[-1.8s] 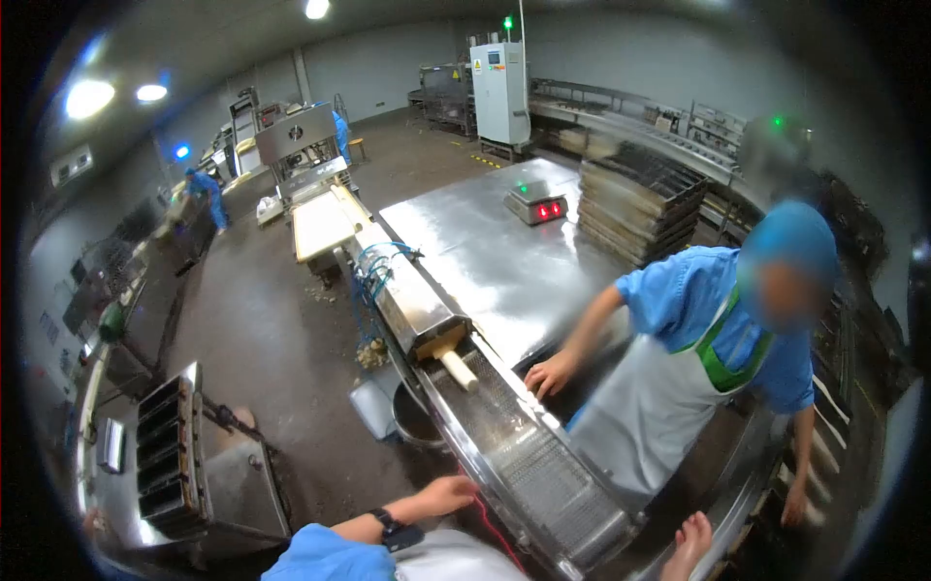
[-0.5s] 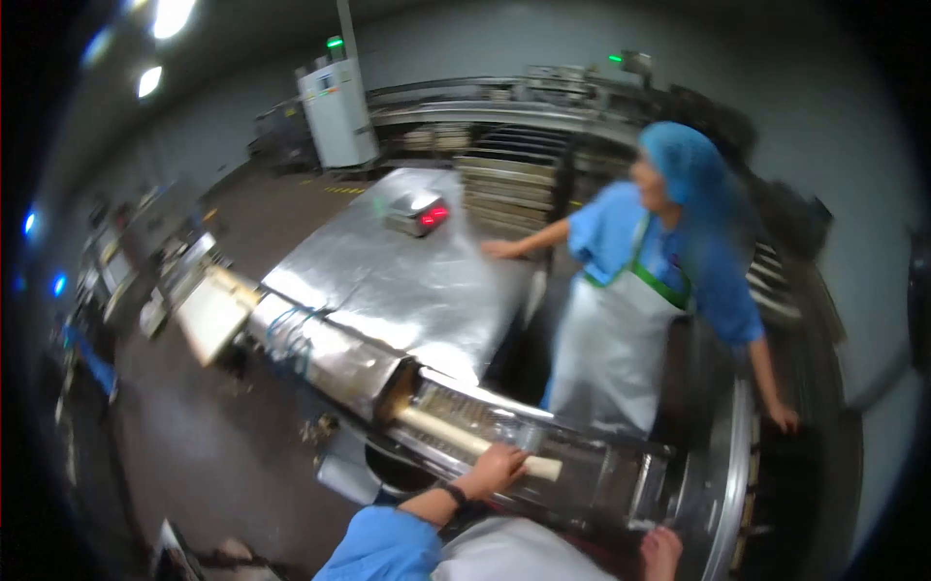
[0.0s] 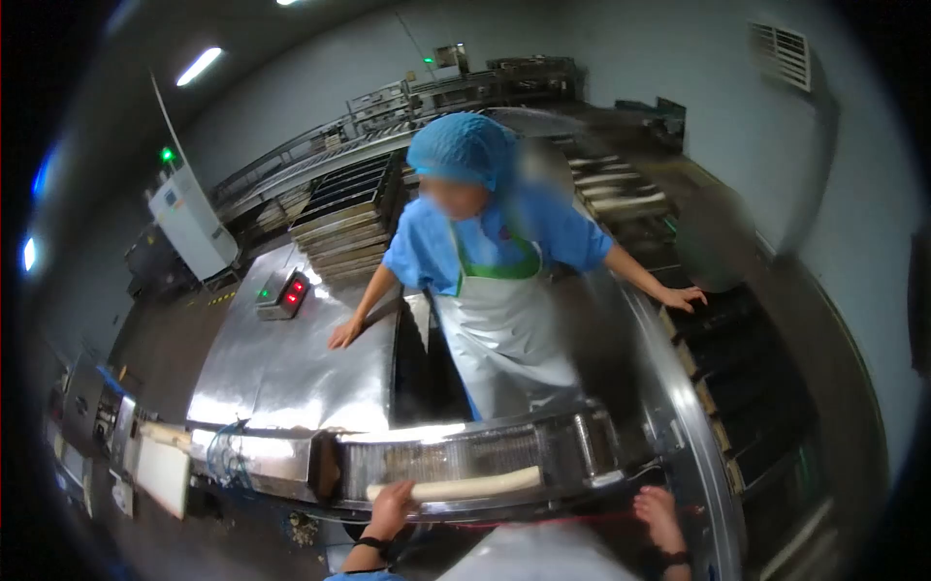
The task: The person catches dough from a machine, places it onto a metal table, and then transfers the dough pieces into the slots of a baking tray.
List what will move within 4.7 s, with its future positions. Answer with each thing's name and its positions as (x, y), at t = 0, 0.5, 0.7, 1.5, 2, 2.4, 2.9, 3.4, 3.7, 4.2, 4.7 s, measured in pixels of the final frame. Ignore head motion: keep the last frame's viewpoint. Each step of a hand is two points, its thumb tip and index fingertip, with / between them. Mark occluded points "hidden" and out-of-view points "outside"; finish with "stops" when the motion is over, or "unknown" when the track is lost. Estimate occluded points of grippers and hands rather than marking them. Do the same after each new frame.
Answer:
pale dough log: (454, 488) (515, 474) (563, 466) (761, 411) (755, 386) stops
pale dough log: hidden hidden hidden hidden hidden hidden (331, 477) (346, 481) (366, 500) (676, 420) (762, 356)
left hand: (416, 504)/(415, 484) (463, 495)/(458, 485) (539, 502)/(537, 492) (487, 507)/(486, 494) (460, 522)/(458, 513) (457, 510)/(451, 498) (388, 489)/(380, 471) (374, 490)/(367, 474) (422, 502)/(407, 484) (652, 457)/(659, 424) (524, 487)/(517, 466)
right hand: (646, 497)/(645, 492) (634, 501)/(627, 498) (588, 487)/(573, 497) (745, 405)/(738, 405) (730, 389)/(753, 389) (721, 393)/(727, 383) (699, 448)/(705, 434) (672, 489)/(675, 474) (633, 504)/(632, 495) (649, 424)/(638, 400) (710, 367)/(715, 367)

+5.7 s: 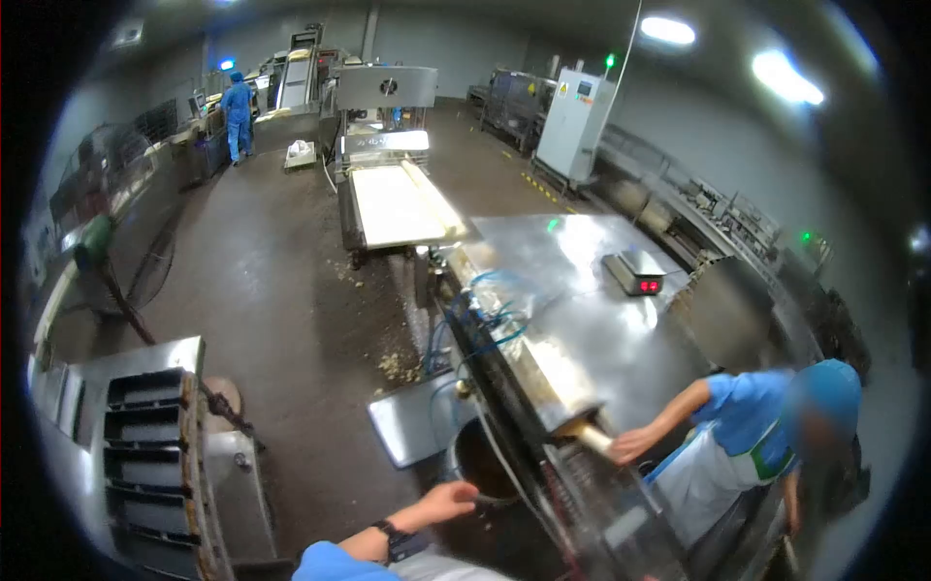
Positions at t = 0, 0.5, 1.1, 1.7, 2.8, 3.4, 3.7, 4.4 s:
pale dough log: outside (793, 573) (793, 573) (793, 573) hidden hidden hidden hidden

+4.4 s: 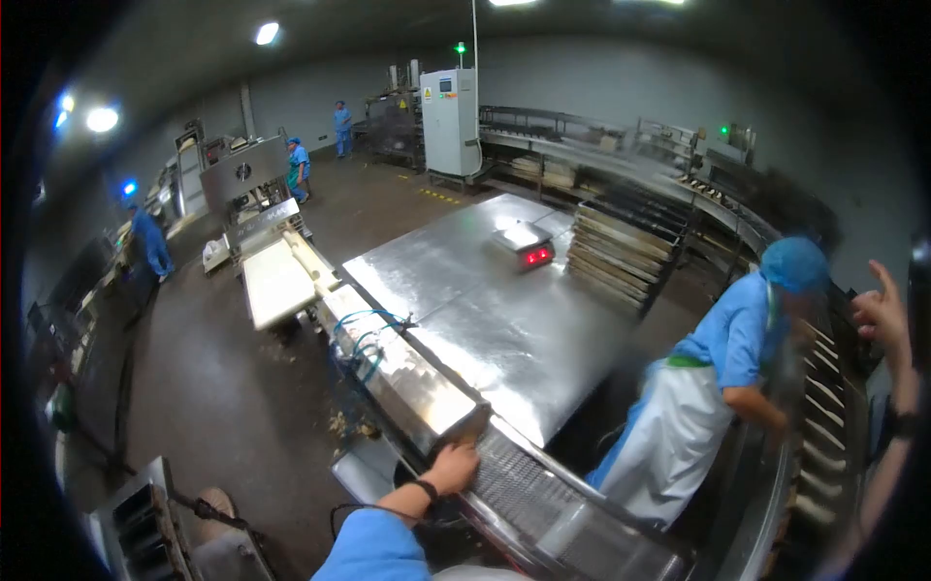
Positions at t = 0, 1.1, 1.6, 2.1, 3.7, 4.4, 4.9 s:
pale dough log: hidden (492, 478) (508, 500) (540, 517) hidden hidden hidden
left hand: (471, 472)/(480, 459) (484, 472)/(493, 466) (494, 498)/(504, 490) (519, 519)/(521, 508) unknown
right hand: (860, 307)/(870, 269) (837, 297)/(851, 256) (685, 572)/(685, 529) outside unknown

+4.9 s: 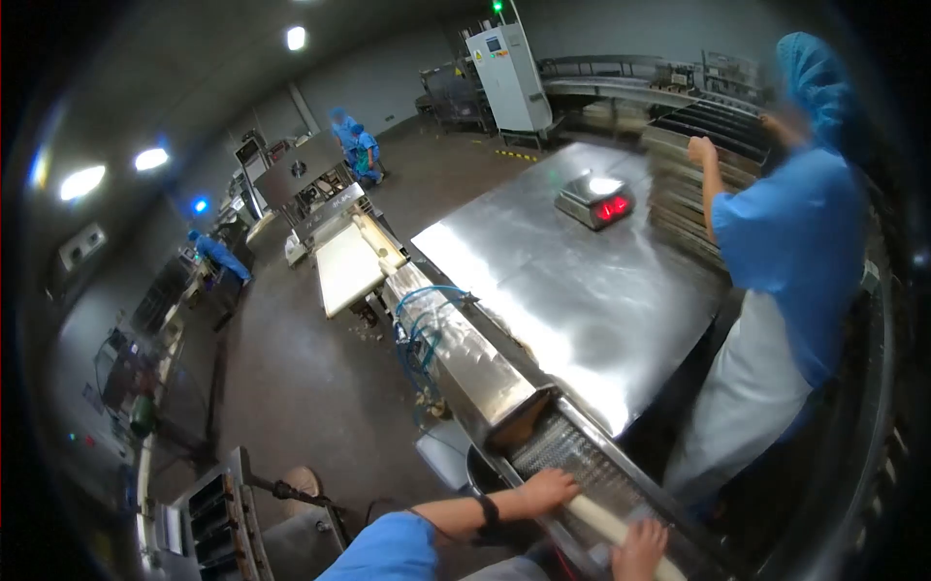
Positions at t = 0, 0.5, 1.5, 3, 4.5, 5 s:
pale dough log: (611, 527) (683, 572) hidden hidden hidden hidden
pale dough log: hidden hidden hidden hidden (585, 501) (629, 563)
left hand: (558, 502)/(577, 491) (626, 542)/(638, 525) (600, 567)/(608, 547) unknown
right hand: (624, 550)/(641, 527) outside unknown

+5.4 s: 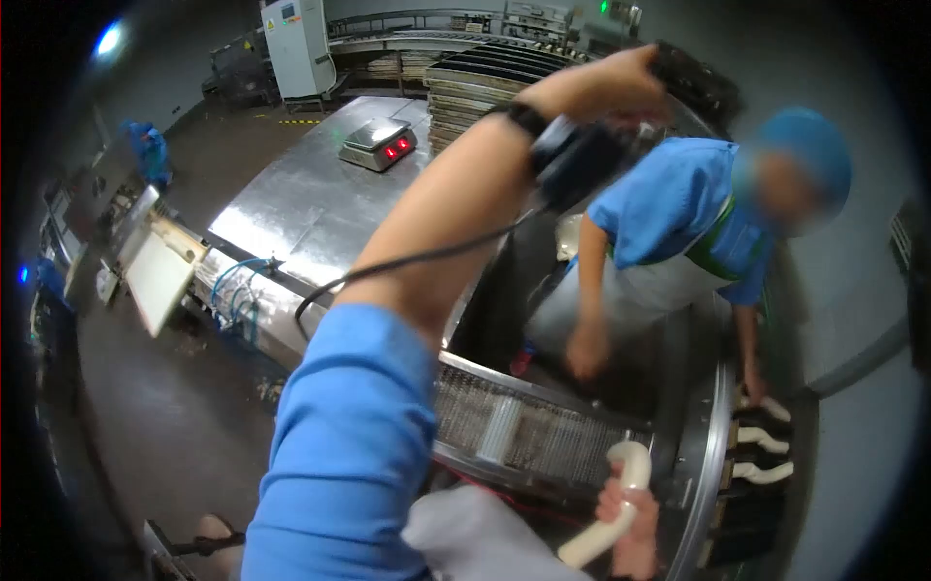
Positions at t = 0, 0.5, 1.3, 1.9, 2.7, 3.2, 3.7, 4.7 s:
pale dough log: (623, 507) (657, 527) (651, 504) (665, 523) (662, 523) (661, 524) (793, 522) hidden
pale dough log: hidden hidden hidden hidden hidden (401, 382) (432, 403) (491, 446)
left hand: (670, 122)/(667, 82) (689, 107)/(694, 102) (446, 280)/(450, 217) (633, 65)/(627, 47) unknown
right hand: (629, 493)/(617, 468) (649, 537)/(644, 508) (654, 515)/(645, 493) (653, 549)/(651, 526) unknown

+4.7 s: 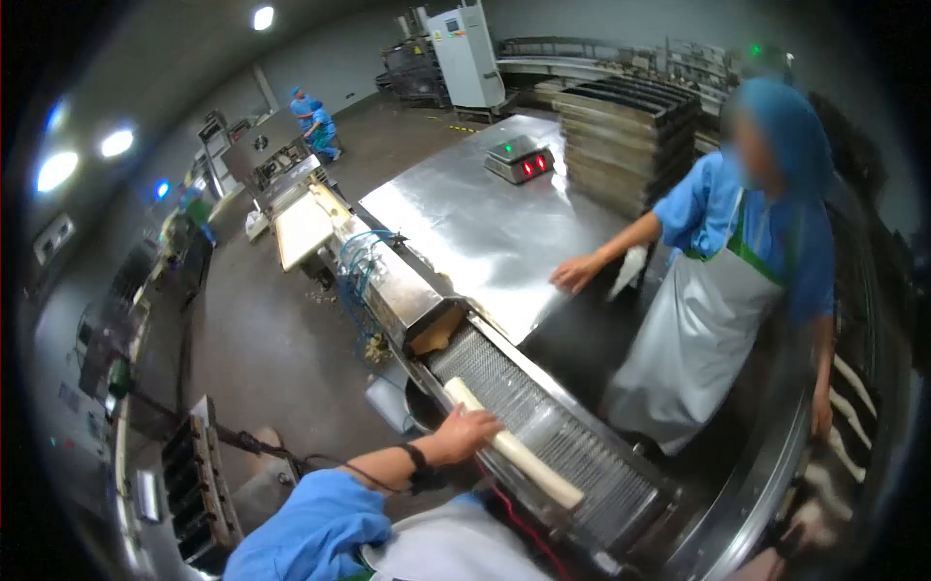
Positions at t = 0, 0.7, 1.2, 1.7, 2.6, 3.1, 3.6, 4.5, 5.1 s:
pale dough log: (511, 444) (555, 485) (563, 509) (541, 484) (500, 438) (538, 475) (526, 494) (460, 419) (497, 456)
pale dough log: hidden (434, 367) (434, 367) (434, 367) (482, 389) (525, 430) (506, 449) (445, 366) (481, 400)
pale dough log: hidden hidden hidden hidden hidden (408, 314) (408, 314) (448, 340) (485, 370)
left hand: (485, 445)/(502, 426) (517, 474)/(541, 461) (539, 498)/(556, 485) unknown
right hand: (804, 506)/(813, 504) (787, 500)/(802, 496) (586, 551)/(615, 532) unknown

